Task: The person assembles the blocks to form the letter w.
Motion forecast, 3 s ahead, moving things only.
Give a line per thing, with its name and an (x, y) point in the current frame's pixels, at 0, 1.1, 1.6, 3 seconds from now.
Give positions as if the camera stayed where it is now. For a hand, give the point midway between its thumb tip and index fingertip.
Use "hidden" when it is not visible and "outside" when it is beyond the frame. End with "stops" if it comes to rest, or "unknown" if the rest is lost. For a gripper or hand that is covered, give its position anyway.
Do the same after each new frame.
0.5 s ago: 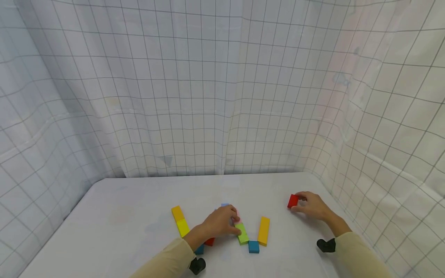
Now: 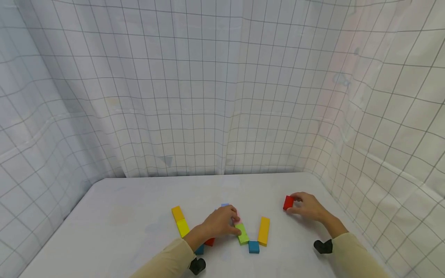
small red block: (289, 203) (275, 207) (269, 209) (267, 211)
right hand: (281, 204) (268, 207) (262, 210) (260, 209)

